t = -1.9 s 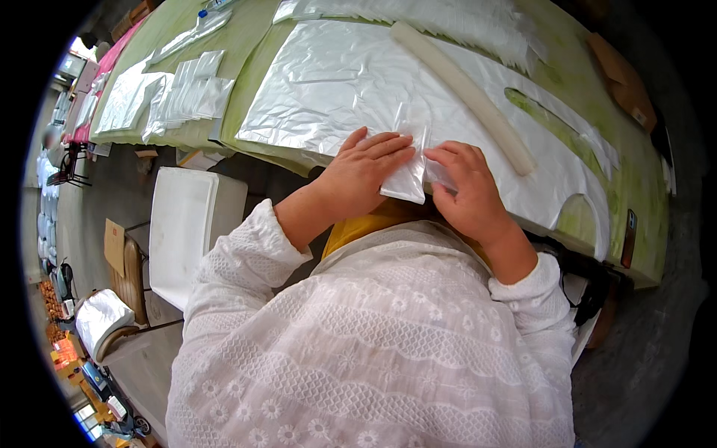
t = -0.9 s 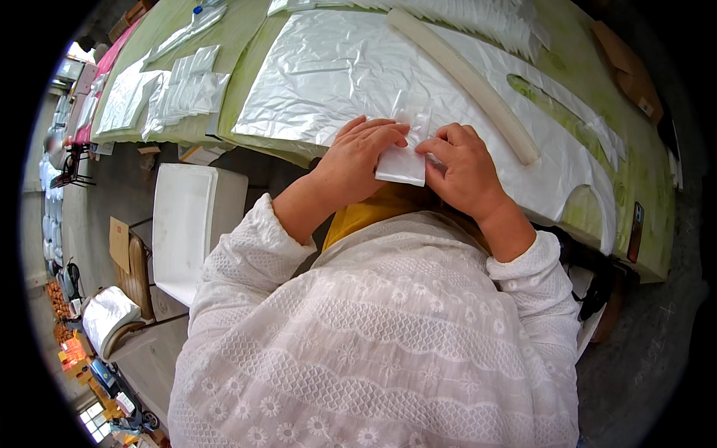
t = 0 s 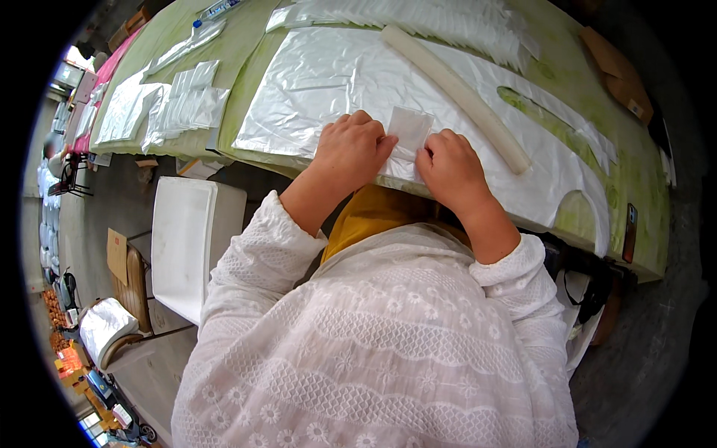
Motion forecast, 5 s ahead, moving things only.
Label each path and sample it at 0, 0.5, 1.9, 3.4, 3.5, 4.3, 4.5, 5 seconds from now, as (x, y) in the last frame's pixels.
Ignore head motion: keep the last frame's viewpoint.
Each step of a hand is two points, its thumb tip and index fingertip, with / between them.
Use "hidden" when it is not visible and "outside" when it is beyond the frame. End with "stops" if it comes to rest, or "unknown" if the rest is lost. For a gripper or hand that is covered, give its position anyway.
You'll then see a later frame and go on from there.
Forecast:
small folded white plastic apron: (407, 137) (404, 134) (402, 134) (399, 206) (400, 207) (406, 198) (406, 197) (418, 212)
left hand: (392, 141)/(377, 138) (371, 146)/(362, 141) (381, 181)/(378, 149) (391, 189)/(397, 181) (388, 188)/(395, 180) (374, 188)/(362, 181) (392, 204)/(383, 193) (408, 215)/(408, 205)
right hand: (424, 150)/(431, 155) (426, 147)/(429, 153) (423, 159)/(417, 144) (417, 203)/(421, 201) (417, 204)/(421, 201) (425, 201)/(430, 197) (428, 199)/(434, 197) (443, 201)/(455, 183)

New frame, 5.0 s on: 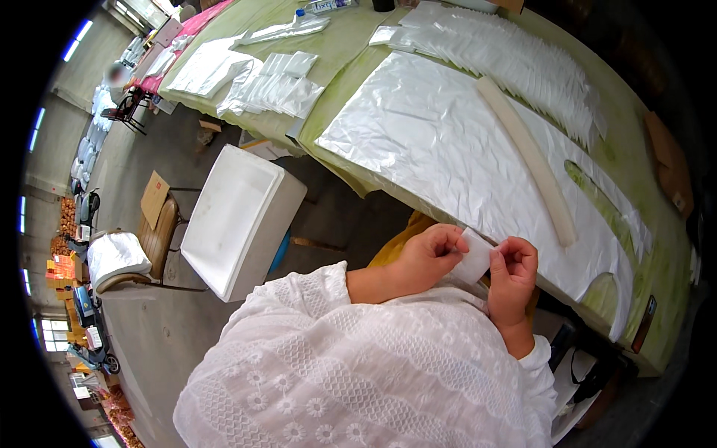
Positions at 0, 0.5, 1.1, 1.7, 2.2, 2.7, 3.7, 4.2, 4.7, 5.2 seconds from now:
small folded white plastic apron: (473, 256) (333, 61) (312, 68) (307, 64) stops
long cream rolling tube: (531, 157) (531, 157) (531, 157) (526, 175) (527, 215) stops
thin white plastic apron: (465, 157) (465, 157) (465, 157) (465, 157) (465, 157) (465, 157) (541, 244) (558, 245) (474, 159) (473, 157)
left hand: (457, 257)/(460, 248) (316, 66)/(329, 53) (296, 67)/(306, 57) (414, 101)/(423, 87) (529, 263)/(547, 226) (536, 256)/(562, 227) (576, 253)/(569, 251) (611, 253)/(598, 232) (485, 128)/(478, 120) (506, 186)/(521, 170)
right hand: (493, 253)/(508, 239) (490, 252)/(497, 246) (488, 252)/(493, 246) (541, 270)/(554, 254) (512, 300)/(526, 290) (556, 305)/(564, 301) (575, 285)/(581, 278) (597, 265)/(609, 242) (609, 254)/(620, 245) (608, 260)/(613, 252)

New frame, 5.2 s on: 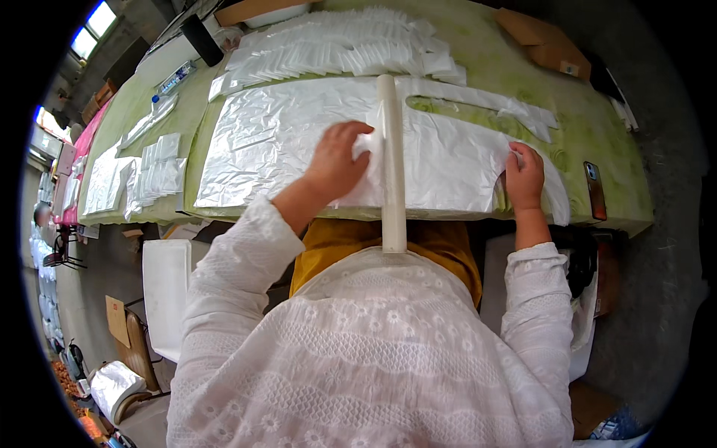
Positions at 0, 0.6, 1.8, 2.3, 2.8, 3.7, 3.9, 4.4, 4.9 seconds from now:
long cream rolling tube: (392, 161) (378, 163) (322, 163) (291, 164) (237, 164) (226, 149) stops
thin white plastic apron: (336, 146) (348, 151) (329, 136) (304, 150) (248, 153) (235, 147) stops
left hand: (360, 154)/(365, 132) (376, 142)/(377, 118) (295, 151)/(292, 133) (277, 151)/(295, 153) (247, 170)/(240, 152) (250, 194)/(242, 154) stops
right hand: (509, 157)/(510, 147) (368, 215)/(364, 199) (311, 189)/(299, 162) (290, 228)/(284, 223) (320, 190)/(309, 173) (350, 79)/(351, 47) (373, 79)/(374, 47) (415, 74)/(427, 47) (441, 72)/(456, 81)

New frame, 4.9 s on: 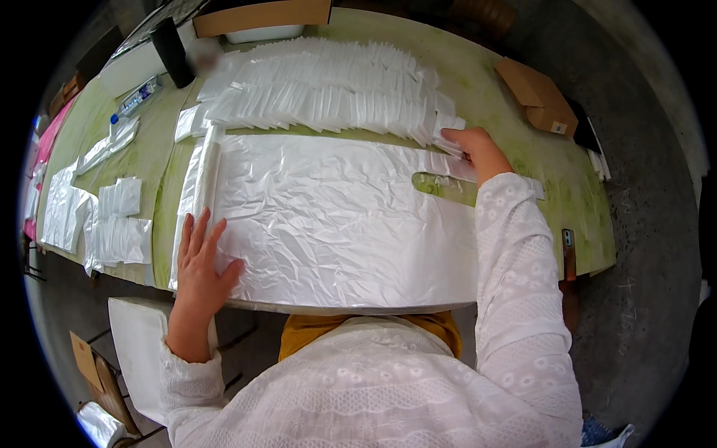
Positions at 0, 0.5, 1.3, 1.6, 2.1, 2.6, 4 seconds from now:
long cream rolling tube: (204, 208) (205, 208) (208, 208) (203, 210) (183, 217) (214, 227) (415, 306)
thin white plastic apron: (205, 188) (207, 188) (210, 187) (204, 191) (184, 198) (208, 213) (289, 211)
small stack of folded plastic packets: (450, 134) (450, 135) (448, 124) (439, 120) hidden hidden hidden
right hand: (441, 131)/(452, 139) (443, 138)/(460, 135) (436, 116)/(464, 93) (424, 133)/(450, 108) (445, 226)/(453, 203) (401, 310)/(400, 286) (479, 378)/(464, 338)

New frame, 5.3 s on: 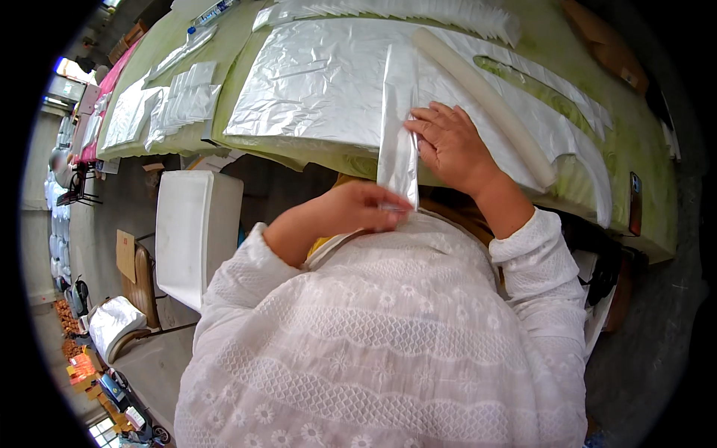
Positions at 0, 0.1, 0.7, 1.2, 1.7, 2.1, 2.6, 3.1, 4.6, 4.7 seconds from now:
thin white plastic apron: (399, 132) (399, 132) (396, 119) (394, 79) (395, 89) (399, 137) (408, 124) (405, 111) (215, 60) (212, 64)
left hand: (392, 215)/(401, 206) (371, 226)/(387, 215) (386, 157)/(395, 127) (389, 119)/(380, 87) (419, 151)/(414, 99) (381, 165)/(410, 143) (384, 143)/(392, 132) (395, 127)/(391, 95) (207, 69)/(215, 57) (205, 70)/(212, 58)
right hand: (422, 142)/(411, 125) (422, 141)/(411, 126) (424, 153)/(414, 140) (423, 108)/(424, 108) (420, 121)/(426, 109) (442, 167)/(437, 147) (432, 150)/(428, 141) (423, 124)/(435, 130) (430, 174)/(429, 137) (431, 176)/(429, 139)

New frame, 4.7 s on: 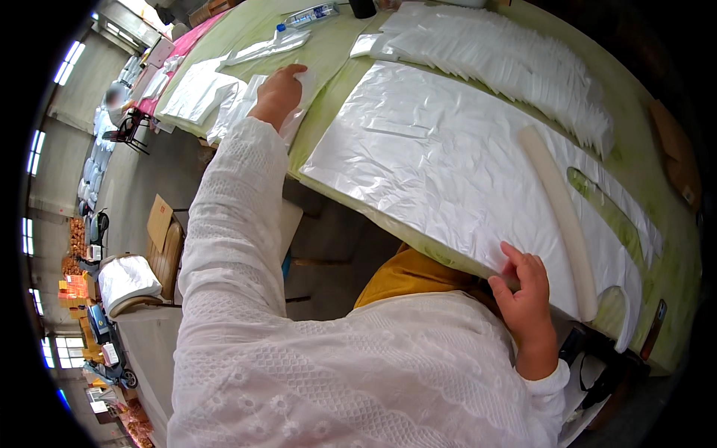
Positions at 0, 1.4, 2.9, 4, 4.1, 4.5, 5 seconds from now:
long cream rolling tube: (565, 218) (535, 236) (526, 247) (521, 228) (505, 218) (490, 210) (493, 214)
thin white plastic apron: (470, 170) (470, 170) (508, 169) (509, 176) (502, 174) (490, 169) (495, 176)
left hand: (293, 80)/(302, 68) (572, 289)/(589, 270) (508, 137)/(501, 120) (529, 226)/(539, 213) (525, 225)/(531, 210) (488, 218)/(509, 203) (488, 221)/(509, 208)
right hand: (492, 281)/(504, 247) (532, 305)/(540, 283) (639, 293)/(642, 289) (515, 288)/(524, 274) (527, 273)/(537, 257) (532, 178)/(549, 160) (639, 252)/(659, 246)

